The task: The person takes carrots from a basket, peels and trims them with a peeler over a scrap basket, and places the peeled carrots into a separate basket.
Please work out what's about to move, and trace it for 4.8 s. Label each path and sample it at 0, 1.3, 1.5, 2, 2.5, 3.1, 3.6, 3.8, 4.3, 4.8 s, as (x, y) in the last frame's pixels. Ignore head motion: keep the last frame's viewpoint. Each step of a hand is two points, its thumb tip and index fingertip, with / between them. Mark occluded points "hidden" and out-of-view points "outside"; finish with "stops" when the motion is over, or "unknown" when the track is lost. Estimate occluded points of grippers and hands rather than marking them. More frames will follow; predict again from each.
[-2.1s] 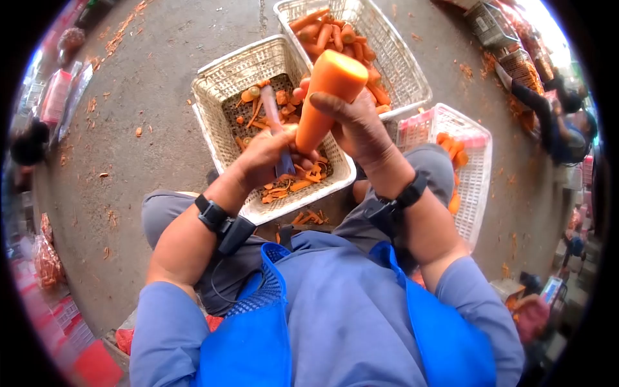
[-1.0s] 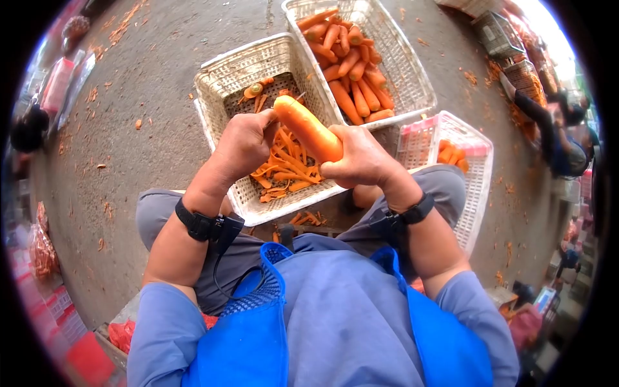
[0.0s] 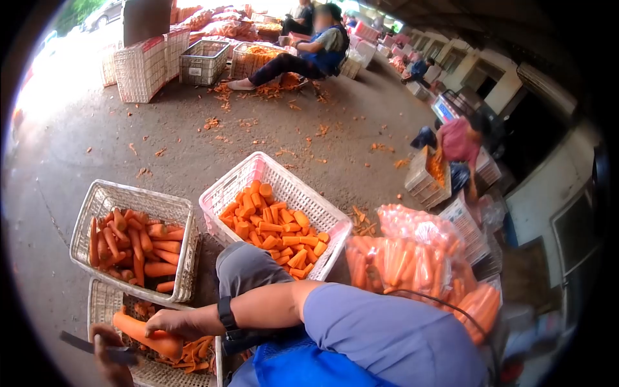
metal peeler knife: (97, 349) (92, 339) (127, 352) (93, 339) (137, 350) (88, 341) (139, 348) (101, 336) (112, 340) (92, 331)
large thick carrot: (147, 335) (144, 328) (141, 330) (151, 343) (139, 332) (148, 345) (142, 328) (154, 346) (139, 322) (146, 337)
left hand: (97, 334)/(106, 335) (98, 336)/(97, 331) (137, 345)/(138, 342) (93, 328)/(96, 330) (146, 346)/(146, 343) (89, 331)/(93, 334) (143, 341)/(145, 343) (104, 329)/(107, 330) (109, 334)/(115, 329) (93, 321)/(96, 320)
right hand: (148, 329)/(147, 339) (140, 318)/(139, 330) (137, 319)/(135, 333) (141, 329)/(144, 345) (138, 322)/(136, 337) (139, 332)/(141, 347) (140, 321)/(137, 337) (142, 333)/(143, 348) (134, 312)/(132, 326) (136, 326)/(138, 339)

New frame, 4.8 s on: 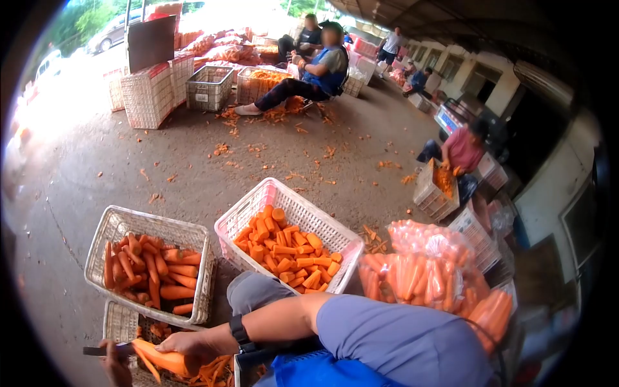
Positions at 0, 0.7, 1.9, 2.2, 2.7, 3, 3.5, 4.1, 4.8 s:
metal peeler knife: (109, 350) (135, 366) (103, 359) (142, 368) (119, 354) (105, 356) (134, 364) (102, 355) (124, 364)
large thick carrot: (166, 357) (148, 349) (162, 348) (175, 356) (170, 361) (164, 358) (162, 348) (167, 360) (160, 355)
left hand: (111, 341)/(114, 340) (145, 360)/(148, 358) (106, 350)/(110, 348) (149, 361)/(153, 358) (119, 345)/(123, 345) (104, 348)/(107, 348) (143, 357)/(146, 357) (103, 344)/(108, 347) (121, 354)/(126, 339)
right hand: (156, 347)/(158, 358) (145, 345)/(141, 356) (154, 339)/(151, 348) (154, 349)/(151, 361) (158, 351)/(160, 365) (157, 351)/(157, 362) (153, 337)/(150, 350) (161, 355)/(158, 360) (161, 346)/(154, 355)

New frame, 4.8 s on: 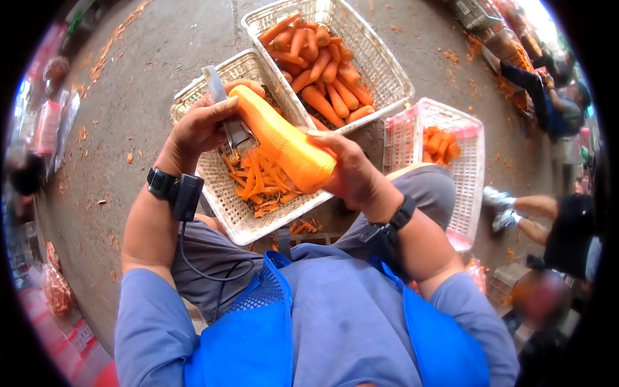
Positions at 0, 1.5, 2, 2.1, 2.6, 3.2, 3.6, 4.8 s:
metal peeler knife: (223, 108) (467, 113) (487, 162) (486, 162) (474, 162) (437, 110) (316, 107) (261, 120)
large thick carrot: (282, 138) (505, 160) (498, 171) (496, 171) (487, 185) (479, 180) (483, 184) (438, 176)
left hand: (240, 96)/(264, 88) (461, 125)/(459, 124) (480, 161)/(476, 158) (479, 162)/(475, 160) (467, 167)/(462, 162) (434, 124)/(431, 127) (316, 125)/(315, 128) (267, 136)/(268, 136)
right hand: (312, 134)/(278, 132) (504, 186)/(493, 168) (498, 190)/(493, 179) (497, 190)/(489, 178) (493, 193)/(486, 176) (477, 187)/(486, 187) (501, 201)/(504, 197) (435, 182)/(441, 175)

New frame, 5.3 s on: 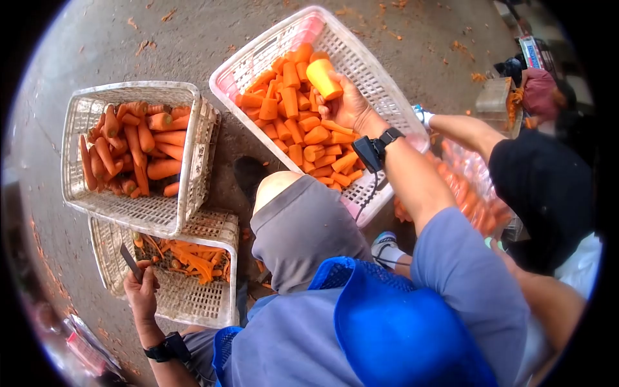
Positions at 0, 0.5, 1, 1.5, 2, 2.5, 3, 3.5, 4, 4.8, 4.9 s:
metal peeler knife: (133, 265) (135, 268) (116, 280) (114, 307) (113, 307) (99, 316) (84, 327) (100, 340) (136, 345) (144, 322) (146, 322)
tapered carrot: hidden hidden hidden hidden (101, 156) (84, 182) (101, 328) (131, 343) (140, 332) (148, 322) (150, 321)
left hand: (148, 267)/(149, 263) (149, 275)/(149, 272) (129, 282)/(128, 279) (124, 307)/(120, 303) (120, 308)/(116, 303) (113, 311)/(110, 309) (93, 341)/(93, 321) (125, 362)/(113, 336) (142, 349)/(140, 348) (156, 330)/(150, 328) (157, 330)/(151, 329)
right hand: (331, 72)/(318, 85) (282, 99)/(289, 97) (129, 138)/(133, 116) (102, 168)/(107, 156) (104, 174)/(112, 157) (86, 182)/(94, 180) (120, 346)/(118, 316) (170, 371)/(149, 343) (158, 348)/(145, 331) (164, 335)/(150, 322) (165, 333)/(152, 321)

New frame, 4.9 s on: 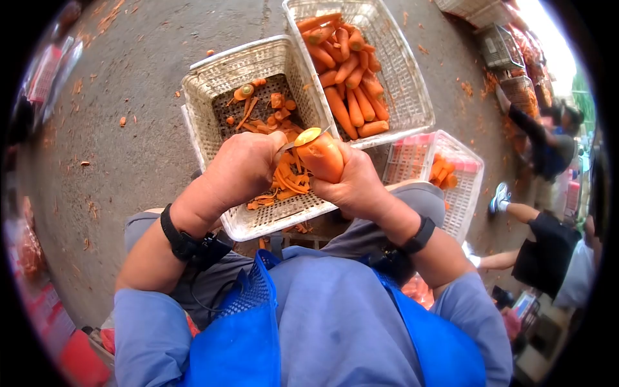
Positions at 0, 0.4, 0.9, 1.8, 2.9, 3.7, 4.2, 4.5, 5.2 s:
metal peeler knife: (288, 146) (285, 150) (282, 156) (263, 129) (253, 94) (301, 137) (226, 72) (242, 84) (243, 102)
tapered carrot: (319, 156) (318, 163) (346, 138) (317, 136) (321, 152) (323, 152) (319, 153) (322, 138) (309, 143)
left hand: (281, 163)/(274, 154) (260, 151)/(260, 150) (298, 157)/(308, 171) (273, 135)/(277, 140) (266, 111)/(270, 108) (333, 154)/(328, 152) (253, 69)/(246, 77) (278, 89)/(277, 93) (283, 106)/(283, 109)
right hand: (313, 179)/(313, 157) (299, 190)/(302, 161) (332, 152)/(326, 120) (324, 177)/(323, 160) (332, 147)/(317, 159) (325, 134)/(295, 133) (339, 136)/(307, 146) (338, 124)/(311, 130) (323, 124)/(298, 132)

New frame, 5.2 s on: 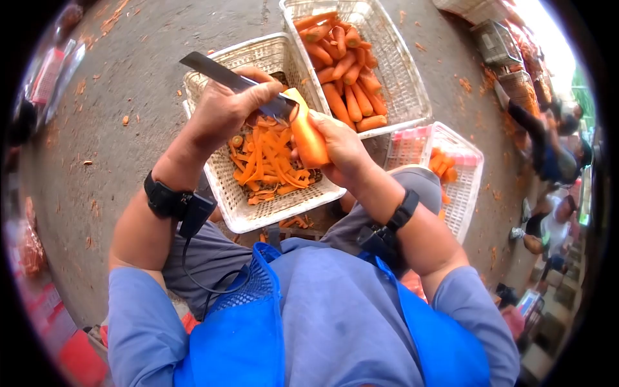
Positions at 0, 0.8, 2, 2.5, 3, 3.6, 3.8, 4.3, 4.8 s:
metal peeler knife: (240, 85) (235, 77) (227, 71) (222, 64) (274, 105) (269, 103) (220, 62) (229, 55) (278, 90)
tapered carrot: (305, 129) (297, 144) (296, 144) (306, 133) (305, 126) (296, 134) (297, 151) (328, 118) (324, 118)
left hand: (277, 88)/(277, 92) (249, 76)/(248, 80) (242, 73)/(240, 76) (243, 60)/(241, 64) (297, 113)/(295, 113) (284, 106)/(279, 107) (235, 59)/(234, 61) (248, 75)/(255, 59) (307, 96)/(309, 102)
right hand: (317, 109)/(294, 118) (308, 127)/(286, 140) (303, 126)/(284, 135) (316, 111)/(296, 114) (314, 111)/(292, 112) (302, 117)/(291, 136) (309, 130)/(294, 153) (338, 110)/(321, 109) (340, 101)/(313, 108)

